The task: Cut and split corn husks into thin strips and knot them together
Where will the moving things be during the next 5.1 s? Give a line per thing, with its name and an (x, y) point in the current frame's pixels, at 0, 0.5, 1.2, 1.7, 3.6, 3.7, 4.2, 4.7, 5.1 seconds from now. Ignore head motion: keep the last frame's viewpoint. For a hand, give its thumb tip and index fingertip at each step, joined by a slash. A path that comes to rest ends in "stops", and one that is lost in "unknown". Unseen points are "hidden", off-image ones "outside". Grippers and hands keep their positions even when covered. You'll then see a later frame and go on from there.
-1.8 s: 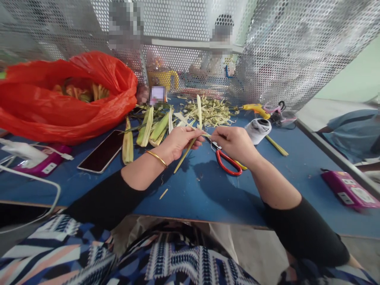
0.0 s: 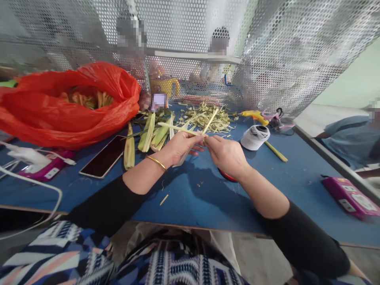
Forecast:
thin corn husk strips: (202, 135) (200, 139) (215, 142) (204, 141) (197, 142) (201, 142) (205, 140) (201, 138) (193, 137)
left hand: (206, 136)/(206, 139) (205, 138)/(203, 139) (196, 121)/(194, 120) (208, 142)/(208, 147) (199, 137)/(206, 140) (199, 136)/(206, 140) (208, 141)/(208, 141) (203, 140)/(204, 141) (202, 135)/(196, 139)
right hand: (209, 144)/(206, 144) (206, 148)/(207, 154) (217, 130)/(223, 137) (211, 137)/(211, 140) (199, 150)/(195, 155) (211, 138)/(210, 142) (211, 140)/(210, 141) (210, 142)/(209, 143) (201, 146)/(201, 147)

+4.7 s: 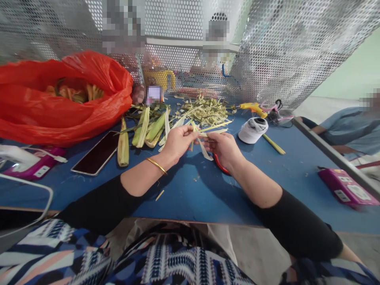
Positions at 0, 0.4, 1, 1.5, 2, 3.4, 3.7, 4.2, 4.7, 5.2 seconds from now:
thin corn husk strips: (197, 132) (189, 131) (196, 132) (202, 138) (200, 138) (202, 137) (204, 142) (208, 150) (210, 154) (205, 147)
left hand: (200, 134)/(201, 135) (198, 129)/(192, 133) (200, 136)/(197, 135) (212, 141)/(203, 144) (201, 136)/(197, 135) (203, 138)/(203, 137) (204, 143)/(205, 144) (209, 155)/(210, 157) (215, 156)/(211, 161) (208, 149)/(205, 153)
right hand: (207, 135)/(205, 137) (198, 141)/(197, 142) (205, 135)/(200, 138) (209, 134)/(212, 144) (212, 143)/(206, 146) (207, 140)/(211, 145) (205, 139)/(211, 144) (207, 138)/(212, 141) (214, 126)/(217, 130) (211, 122)/(213, 128)

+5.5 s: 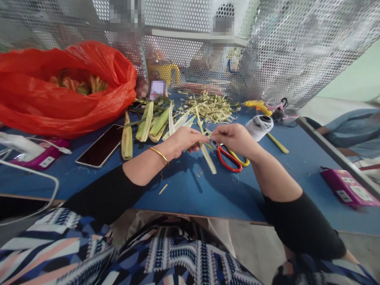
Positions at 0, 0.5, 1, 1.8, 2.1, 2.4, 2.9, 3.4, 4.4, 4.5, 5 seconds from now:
thin corn husk strips: (205, 139) (198, 130) (204, 130) (199, 126) (201, 129) (201, 129) (205, 136) (207, 142) (205, 124) stops
left hand: (208, 140)/(206, 143) (207, 136)/(202, 139) (212, 133)/(203, 134) (202, 126)/(201, 129) (206, 129)/(199, 132) (203, 128)/(200, 130) (209, 128)/(204, 136) (212, 141)/(212, 147) (211, 128)/(211, 128) (213, 129)/(212, 129) (206, 129)/(208, 123)
right hand: (210, 138)/(214, 143) (199, 144)/(198, 147) (200, 142)/(199, 150) (204, 135)/(206, 128) (206, 135)/(209, 142) (206, 137)/(216, 148) (211, 120)/(218, 132) (222, 119)/(223, 122) (198, 138)/(201, 150) (200, 137)/(199, 149) (198, 142)/(198, 154)

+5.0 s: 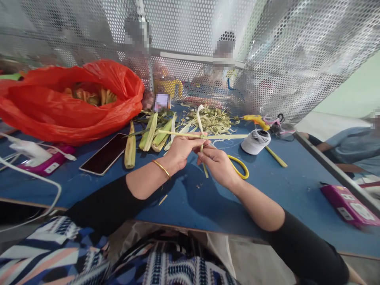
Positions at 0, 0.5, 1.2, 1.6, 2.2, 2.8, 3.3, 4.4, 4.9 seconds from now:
thin corn husk strips: (203, 138) (207, 142) (208, 152) (212, 155) (203, 142) (205, 143) (207, 145) (210, 126) (202, 136)
left hand: (206, 141)/(208, 136) (208, 146)/(211, 143) (215, 153)/(212, 155) (220, 159)/(213, 167) (206, 135)/(207, 145) (205, 138)/(208, 146) (209, 145)/(210, 146) (203, 137)/(206, 127) (200, 135)/(205, 133)
right hand: (198, 154)/(199, 165) (216, 137)/(216, 145) (217, 137)/(218, 141) (206, 145)/(212, 151) (208, 145)/(217, 154) (211, 142)/(213, 153) (217, 137)/(217, 145) (220, 137)/(217, 143) (210, 141)/(213, 144)

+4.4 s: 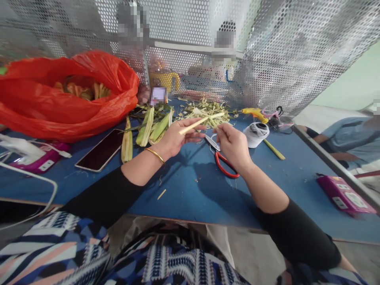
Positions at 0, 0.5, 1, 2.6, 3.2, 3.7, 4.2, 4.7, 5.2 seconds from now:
thin corn husk strips: (208, 120) (200, 129) (206, 146) (198, 139) (203, 139) (204, 138) (201, 137) (195, 135) (205, 140)
left hand: (200, 131)/(204, 120) (198, 129)/(203, 127) (208, 150)/(212, 151) unknown
right hand: (218, 130)/(215, 137) (208, 134)/(211, 138) (209, 132)/(212, 138) (198, 148)/(193, 150) (207, 138)/(208, 142) (209, 136)/(211, 143) (206, 136)/(206, 142) (203, 144)/(196, 143) (212, 133)/(217, 141)

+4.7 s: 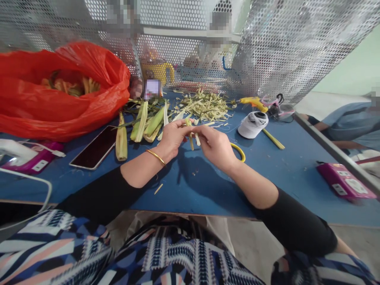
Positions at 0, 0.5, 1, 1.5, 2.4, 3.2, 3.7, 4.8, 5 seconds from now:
thin corn husk strips: (191, 127) (202, 132) (195, 128) (196, 128) (198, 129) (199, 132) (199, 134) (201, 142) (201, 142)
left hand: (199, 128)/(195, 124) (207, 137)/(207, 138) (199, 131)/(198, 130) (198, 128)/(198, 127) (202, 132)/(201, 132) (206, 141)/(203, 139) (208, 143)/(206, 139) (208, 151)/(206, 148) (210, 153)/(206, 149)
right hand: (199, 137)/(192, 135) (208, 125)/(213, 132) (202, 131)/(203, 136) (207, 132)/(205, 133) (204, 128)/(204, 133) (205, 134)/(206, 139) (205, 132)/(207, 137) (206, 142)/(203, 139) (205, 142)/(201, 140)

